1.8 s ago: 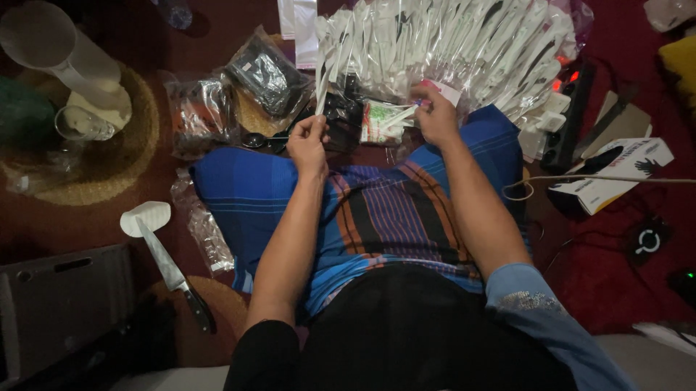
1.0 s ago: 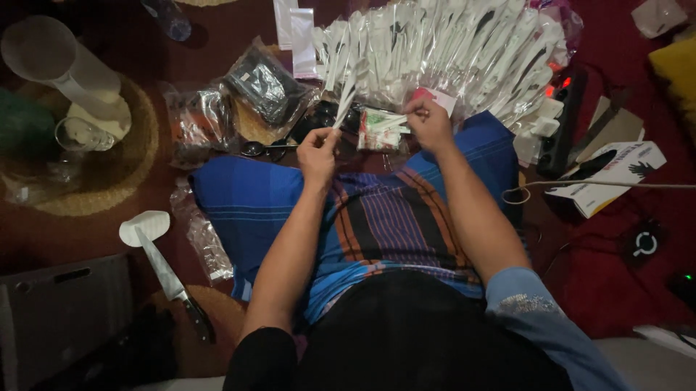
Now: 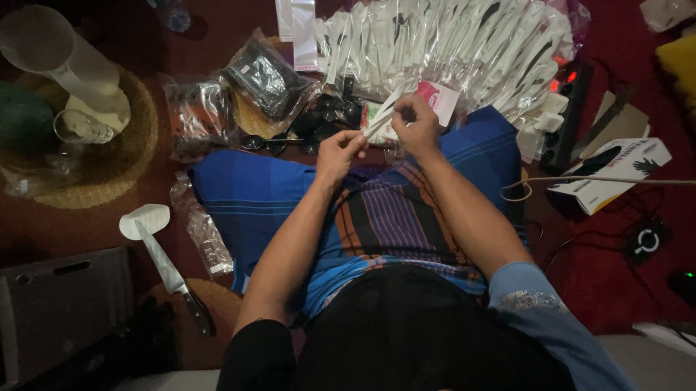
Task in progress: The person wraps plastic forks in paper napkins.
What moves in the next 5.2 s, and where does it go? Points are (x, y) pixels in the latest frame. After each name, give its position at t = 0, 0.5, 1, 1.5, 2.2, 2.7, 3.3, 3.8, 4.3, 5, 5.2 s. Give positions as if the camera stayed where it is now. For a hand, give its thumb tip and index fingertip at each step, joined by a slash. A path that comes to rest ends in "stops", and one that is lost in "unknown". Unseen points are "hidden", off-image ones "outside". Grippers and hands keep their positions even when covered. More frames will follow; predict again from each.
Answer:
fork rolled in white napkin: (383, 111) (384, 112) (384, 111) (382, 115) (382, 116) (383, 115) (379, 109) (386, 111) (383, 112) (352, 94) (256, 42)
left hand: (365, 135)/(364, 132) (362, 137)/(362, 133) (365, 139)/(364, 134) (368, 141)/(367, 135) (368, 141)/(366, 135) (364, 141)/(362, 135) (358, 134)/(357, 128) (371, 141)/(368, 133) (371, 144)/(367, 129) (346, 124)/(345, 119) (286, 87)/(283, 83)
right hand: (397, 111)/(397, 104) (396, 113)/(397, 105) (391, 115)/(389, 109) (391, 117)/(388, 114) (388, 118)/(383, 116) (388, 118)/(383, 114) (374, 119)/(375, 121) (376, 116)/(381, 123) (368, 129)/(378, 136) (363, 139)/(364, 120) (364, 116)/(364, 102)

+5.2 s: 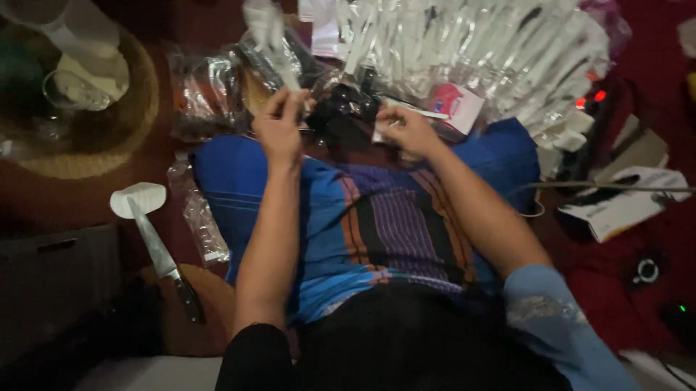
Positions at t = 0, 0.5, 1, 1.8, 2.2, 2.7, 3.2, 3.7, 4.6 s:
fork rolled in white napkin: (273, 49) (276, 54) (285, 64) (323, 73) (383, 128) (393, 134) (376, 125) (384, 122) (408, 141)
clear plastic sleeve: hidden (325, 6) (318, 27) (378, 54) (398, 143) (401, 159) (409, 144) (398, 140) (440, 126)
left hand: (301, 96)/(299, 92) (297, 96)/(295, 90) (304, 104)/(301, 98) (329, 112)/(327, 106) (374, 154)/(378, 145) (382, 163)/(384, 155) (380, 150)/(379, 142) (381, 154)/(379, 145) (387, 169)/(389, 163)
right hand: (378, 128)/(378, 113) (334, 50)/(331, 41) (327, 66)/(326, 65) (394, 44)/(399, 45) (404, 146)/(412, 128) (396, 161)/(403, 143) (410, 138)/(421, 124) (385, 153)/(389, 140) (459, 113)/(459, 115)

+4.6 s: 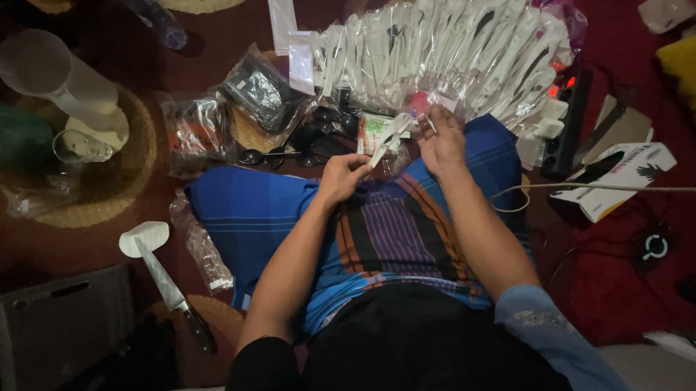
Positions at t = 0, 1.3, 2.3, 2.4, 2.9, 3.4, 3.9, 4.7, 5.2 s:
fork rolled in white napkin: (389, 139) (390, 141) (392, 141) (391, 141) (382, 130) (393, 123) (394, 123) (377, 118) (383, 121)
clear plastic sleeve: (419, 122) (417, 121) (417, 113) (413, 111) (394, 111) (400, 111) (399, 113) (381, 111) (387, 111)
left hand: (371, 169)/(373, 163) (375, 171)/(376, 166) (377, 173)/(379, 167) (378, 172)/(379, 167) (370, 162)/(369, 155) (372, 158)/(367, 150) (376, 162)/(367, 144) (371, 156)/(360, 140) (371, 159)/(367, 145)
right hand: (436, 108)/(436, 109) (438, 110)/(436, 110) (419, 118)/(419, 117) (414, 120)/(414, 118) (372, 151)/(378, 143) (376, 140)/(384, 137) (385, 135)/(390, 133) (370, 152)/(373, 145) (378, 146)/(378, 152)

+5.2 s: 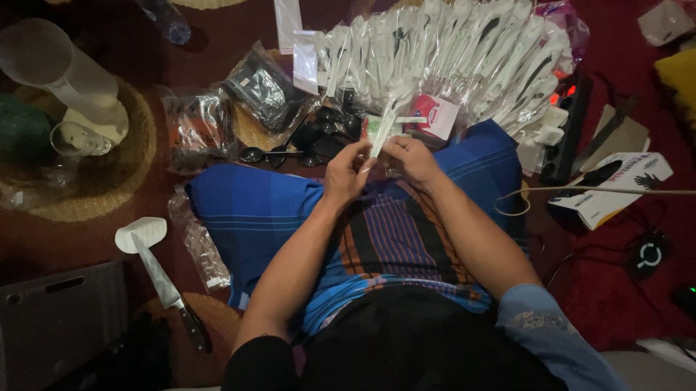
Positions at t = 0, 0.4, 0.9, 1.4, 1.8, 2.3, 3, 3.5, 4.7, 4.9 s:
fork rolled in white napkin: (387, 123) (388, 123) (401, 115) (403, 112) (461, 53) (461, 28) hidden hidden hidden hidden
clear plastic sleeve: (391, 113) (391, 115) (402, 114) (403, 114) (460, 56) (461, 31) hidden hidden hidden hidden
left hand: (375, 160)/(371, 146) (378, 162)/(376, 152) (368, 158)/(370, 150) (377, 169)/(375, 167) (380, 195)/(369, 185) (382, 199)/(372, 188) (283, 82)/(280, 83) (280, 83)/(269, 77) (269, 98)/(243, 99) (240, 109)/(223, 120)
right hand: (381, 147)/(381, 153) (384, 144)/(385, 138) (392, 137)/(397, 131) (394, 135)/(399, 128) (447, 59)/(458, 41) (453, 45)/(466, 24) (290, 215)/(263, 188) (293, 224)/(275, 233) (297, 198)/(275, 153) (303, 207)/(296, 173)

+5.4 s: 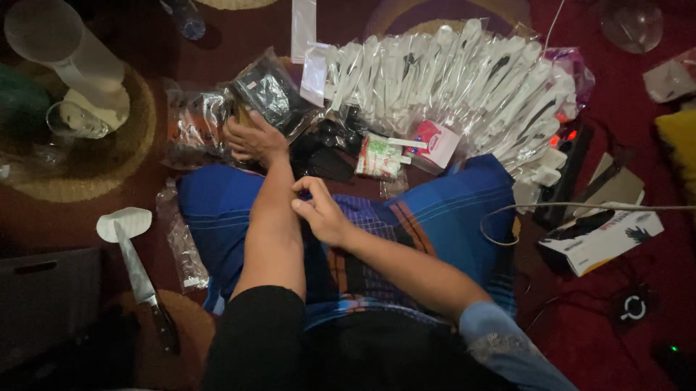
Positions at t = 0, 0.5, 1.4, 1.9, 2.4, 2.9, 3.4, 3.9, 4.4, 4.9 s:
clear plastic sleeve: (314, 75) (314, 75) (323, 71) (380, 169) (381, 169) (419, 139) (429, 142) (427, 144) (377, 154) hidden
black plastic fork: hidden hidden hidden hidden hidden hidden hidden (372, 167) (346, 128) (340, 128)
left hand: (250, 111)/(230, 118) (298, 92)/(285, 80) (324, 87)/(324, 86) (369, 190)/(363, 158) (372, 182)/(369, 168) (336, 172)/(335, 176) (347, 179)/(348, 171) (372, 173)/(372, 166) (341, 151)/(341, 145) (336, 153)/(335, 144)
right hand: (297, 205)/(293, 193) (368, 235)/(361, 219) (401, 151)/(402, 145) (376, 183)/(372, 172) (385, 168)/(385, 145) (424, 140)/(432, 124) (441, 134)/(448, 125) (442, 131)/(445, 129) (378, 172)/(381, 153) (444, 155)/(456, 149)

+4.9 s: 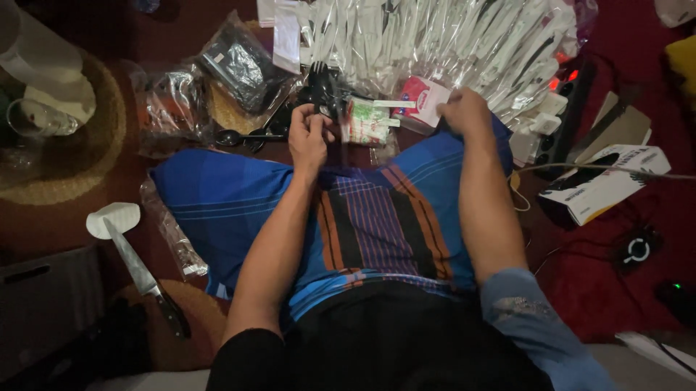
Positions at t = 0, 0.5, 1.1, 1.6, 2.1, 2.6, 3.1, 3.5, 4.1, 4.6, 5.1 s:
black plastic fork: (319, 89) (326, 90) (353, 109) (377, 127) (373, 118) (379, 124) (383, 127) (387, 131) (390, 133) (383, 121) (383, 119)
white paper napkin: (435, 103) (440, 99) (432, 100) (385, 128) (388, 131) (385, 135) (384, 134) (388, 132) (388, 133) (379, 127) (380, 123)
left hand: (318, 117)/(316, 108) (324, 120)/(322, 111) (350, 132)/(351, 124) (368, 151)/(370, 145) (364, 145)/(364, 140) (368, 153)/(369, 151) (370, 154)/(363, 121) (372, 160)/(373, 154) (371, 155)/(368, 152) (364, 143)/(365, 139) (362, 141)/(358, 144)
right hand: (436, 108)/(448, 100) (451, 100)/(458, 83) (448, 105)/(458, 71) (394, 114)/(387, 97) (404, 101)/(401, 94) (393, 107)/(400, 86) (397, 103)/(406, 84) (406, 98)/(418, 84) (414, 92)/(428, 80) (407, 96)/(418, 85) (407, 97)/(418, 87)

